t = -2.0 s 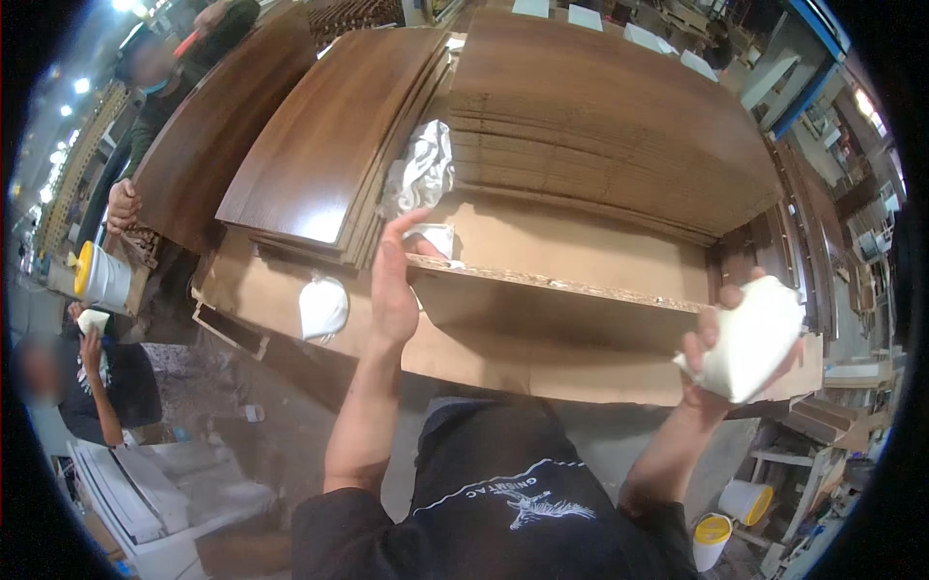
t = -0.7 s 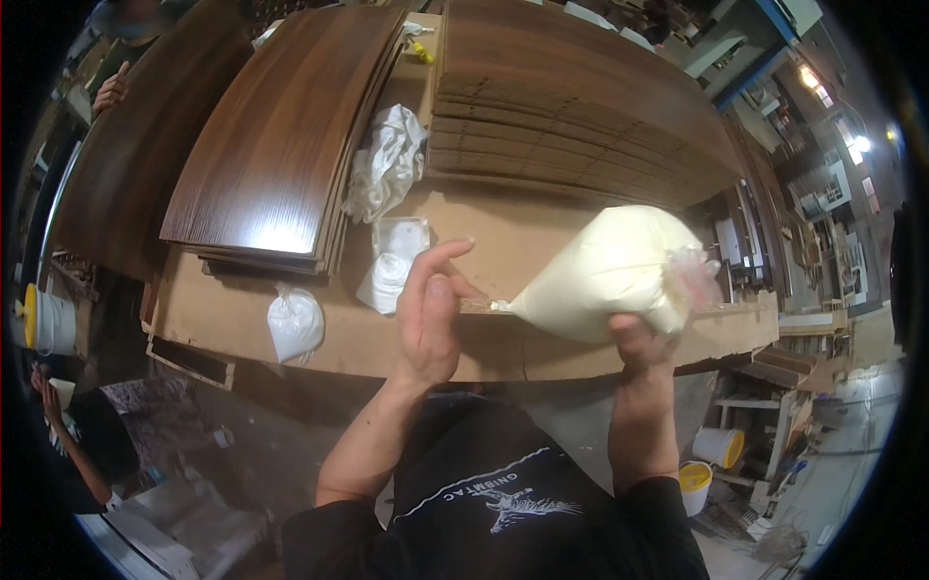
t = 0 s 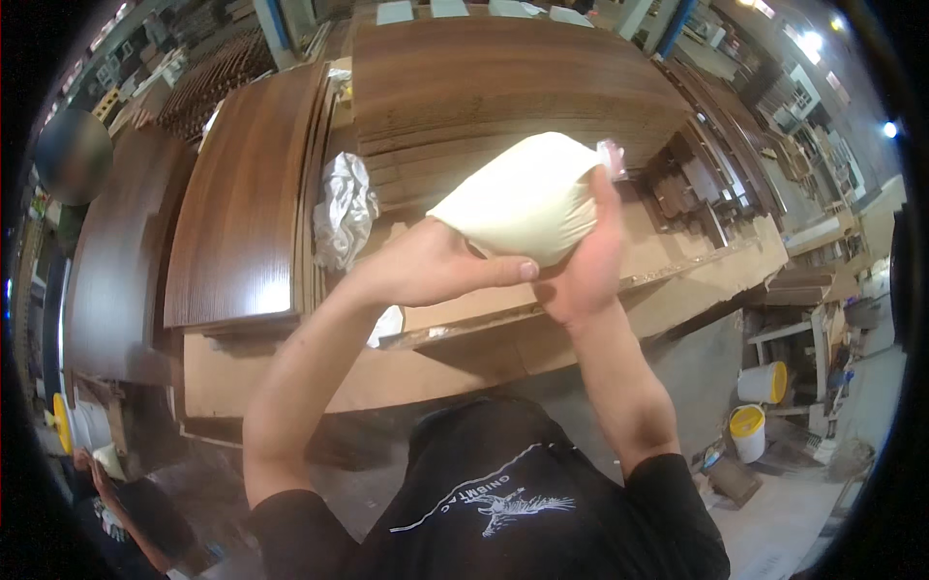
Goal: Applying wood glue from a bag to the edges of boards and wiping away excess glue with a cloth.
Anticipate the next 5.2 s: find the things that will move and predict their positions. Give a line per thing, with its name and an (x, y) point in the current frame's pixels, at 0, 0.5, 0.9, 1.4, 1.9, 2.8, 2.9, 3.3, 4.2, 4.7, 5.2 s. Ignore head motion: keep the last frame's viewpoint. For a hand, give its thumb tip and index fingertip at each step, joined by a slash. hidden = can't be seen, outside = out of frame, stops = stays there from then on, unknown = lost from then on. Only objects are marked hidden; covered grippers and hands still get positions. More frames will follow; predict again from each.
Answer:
pale yellow glue bag: (525, 200) (509, 183) (520, 202) (522, 188) (568, 207) (608, 229) (608, 228) (607, 238) (537, 183) (447, 174) (368, 252)
brown laminated board: (523, 320) (523, 320) (523, 320) (523, 320) (523, 320) (545, 306) (545, 306) (547, 311) (521, 318) stops
left hand: (530, 270)/(516, 219) (505, 241)/(495, 184) (512, 267)/(502, 197) (527, 252)/(503, 178) (396, 266)/(416, 222) (374, 301)/(410, 289) (374, 301)/(409, 289) (377, 308)/(411, 294) (538, 281)/(499, 167) (458, 223)/(454, 172) (375, 270)/(352, 244)
right hand: (608, 170)/(555, 146) (593, 173)/(523, 153) (606, 200)/(528, 173) (620, 208)/(538, 163) (632, 171)/(566, 151) (623, 228)/(631, 167) (623, 228)/(629, 168) (617, 242)/(621, 176) (602, 160)/(543, 134) (543, 150)/(496, 135) (499, 162)/(479, 136)

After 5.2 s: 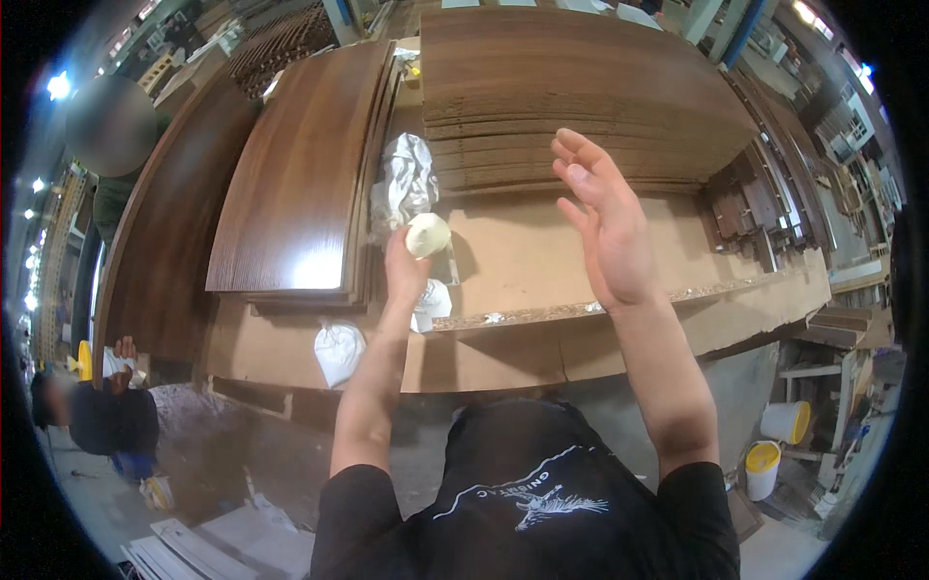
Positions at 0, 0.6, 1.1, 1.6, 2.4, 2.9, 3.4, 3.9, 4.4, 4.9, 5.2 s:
white glue bag: (431, 304) (431, 304) (431, 304) (431, 300) (630, 184) (661, 212) (676, 210) (669, 205) (675, 208) (689, 222) (540, 225)
brown laminated board: (576, 313) (577, 304) (603, 305) (603, 305) (603, 305) (603, 305) (603, 305) (603, 305) (603, 305) (612, 293) (593, 295)
left hand: (432, 255)/(411, 227) (420, 296)/(471, 287) (411, 312)/(421, 292) (444, 319)/(411, 303) (655, 241)/(624, 173) (487, 199)/(494, 243) (637, 232)/(636, 203) (630, 210)/(623, 167) (480, 204)/(466, 161) (409, 276)/(470, 262) (412, 280)/(462, 266)
right hand: (583, 172)/(561, 138) (577, 211)/(575, 137) (614, 212)/(602, 180) (612, 217)/(604, 192) (697, 242)/(614, 174) (703, 191)/(658, 171) (698, 191)/(658, 175) (704, 186)/(665, 174) (711, 192)/(675, 173) (750, 184)/(663, 152) (542, 225)/(529, 194)

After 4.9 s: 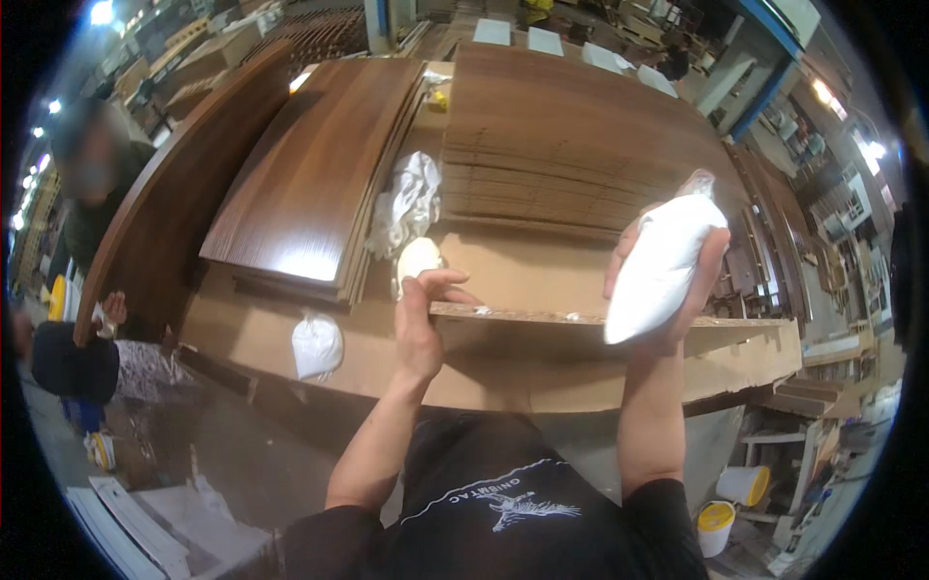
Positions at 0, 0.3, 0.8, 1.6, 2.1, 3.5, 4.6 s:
white glue bag: (662, 265) (525, 248) (476, 260) (508, 263) (552, 269) (706, 296) (763, 310)
brown laminated board: (584, 329) (566, 329) (554, 327) (562, 333) hidden (582, 346) (606, 347)
right hand: (719, 234)/(646, 201) (537, 240)/(527, 219) (454, 247)/(471, 231) (483, 247)/(503, 228) (534, 250)/(549, 233) (711, 275)/(709, 265) (777, 289)/(772, 284)

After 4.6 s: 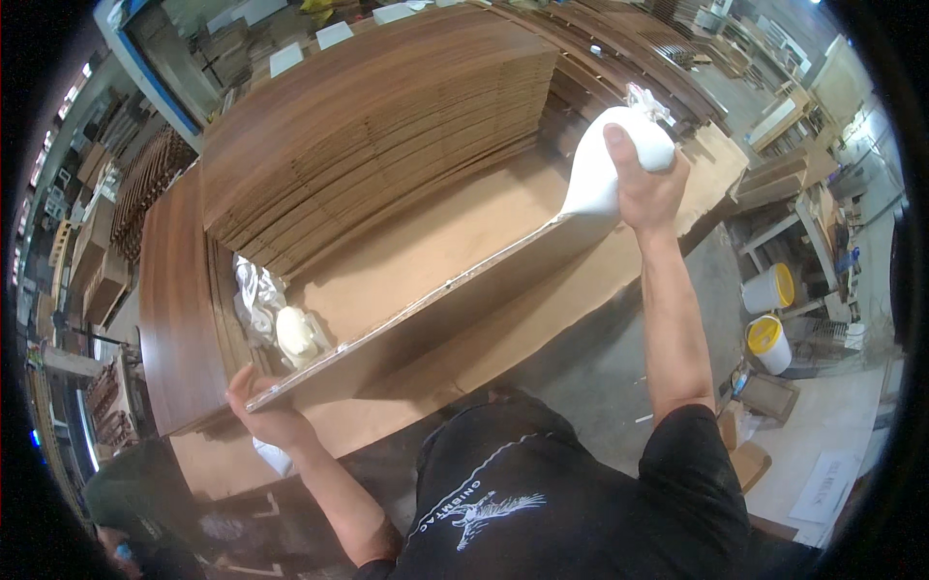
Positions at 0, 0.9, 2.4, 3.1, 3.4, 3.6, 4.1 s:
white glue bag: (614, 162) (666, 139) (707, 124) (709, 124) (705, 192) (604, 285) (476, 391)
brown laminated board: (472, 307) (490, 295) (503, 281) (504, 283) (507, 282) (486, 286) (363, 352)
left hand: (227, 393)/(246, 366) (222, 404)/(233, 376) (230, 396)/(226, 377) (221, 401)/(223, 375) (227, 397)/(227, 374) (227, 393)/(230, 373) (241, 375)/(271, 348)
right hand: (609, 128)/(611, 122) (665, 109)/(666, 110) (709, 99)/(710, 103) (712, 101)/(716, 109) (735, 194)/(709, 172) (618, 264)/(602, 267) (464, 383)/(460, 381)

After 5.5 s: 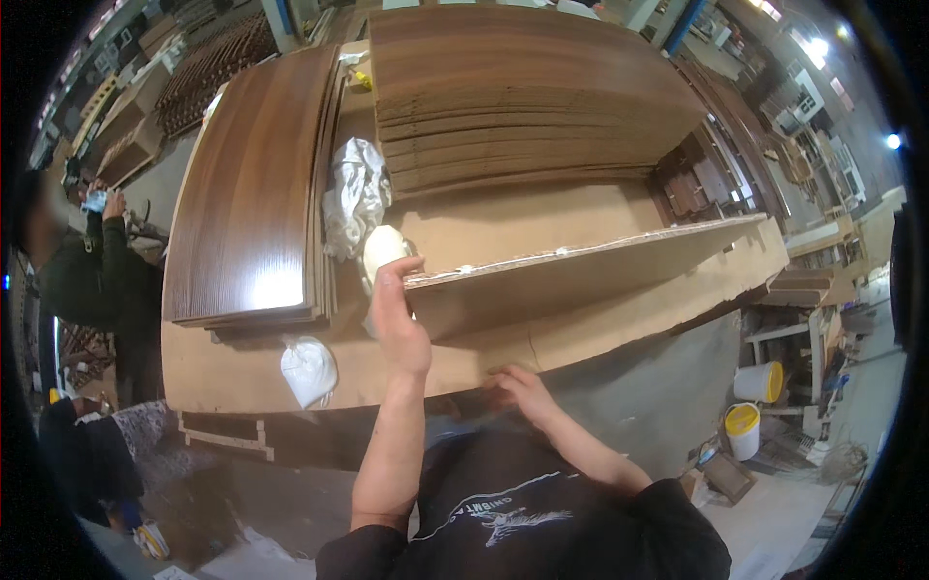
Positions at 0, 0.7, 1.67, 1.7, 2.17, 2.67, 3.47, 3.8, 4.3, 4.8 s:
brown laminated board: (566, 281) (568, 287) (579, 297) (580, 297) (618, 324) (528, 347) (541, 284) (552, 285) (559, 281) (559, 281)
brown wooden rail with dowels: hidden hidden hidden hidden (739, 139) (772, 147) (769, 106) (668, 216) (661, 244) (644, 227)
left hand: (388, 275)/(421, 264) (334, 289)/(334, 265) (573, 141)/(530, 112) (573, 138)/(531, 109) (538, 135)/(502, 106) (329, 314)/(311, 304) (370, 306)/(381, 264) (369, 347)/(414, 238) (424, 291)/(449, 252) (426, 261)/(450, 236)
right hand: (500, 378)/(489, 373) (677, 317)/(672, 316) (759, 181)/(760, 179) (758, 175)/(759, 173) (746, 182)/(755, 179) (775, 225)/(769, 226) (815, 234)/(791, 187) (741, 258)/(729, 195) (696, 258)/(681, 212) (682, 240)/(664, 194)

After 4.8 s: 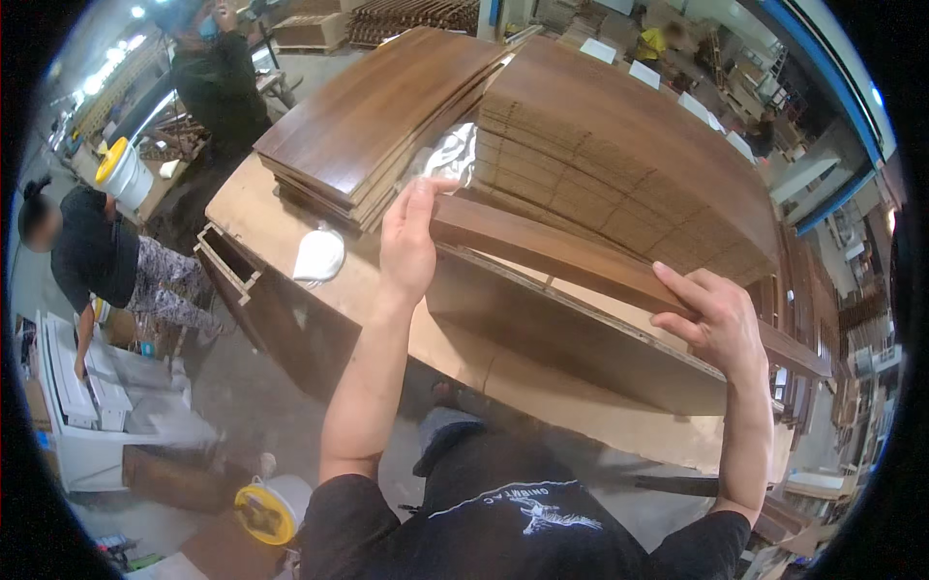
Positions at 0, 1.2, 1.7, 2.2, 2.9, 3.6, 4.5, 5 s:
brown wooden rail with dowels: (617, 275) (659, 293) (686, 308) (686, 316) (726, 351) (661, 310) (614, 281) (658, 304)
left hand: (420, 182)/(455, 187) (559, 288)/(587, 225) (562, 286)/(605, 220) (557, 292)/(608, 221) (558, 299)/(622, 238) (584, 242)/(628, 177) (551, 126)/(526, 88) (561, 203)/(527, 207)
right hand: (659, 326)/(663, 271) (683, 289)/(687, 250) (761, 250)/(776, 229) (800, 259)/(806, 234) unknown

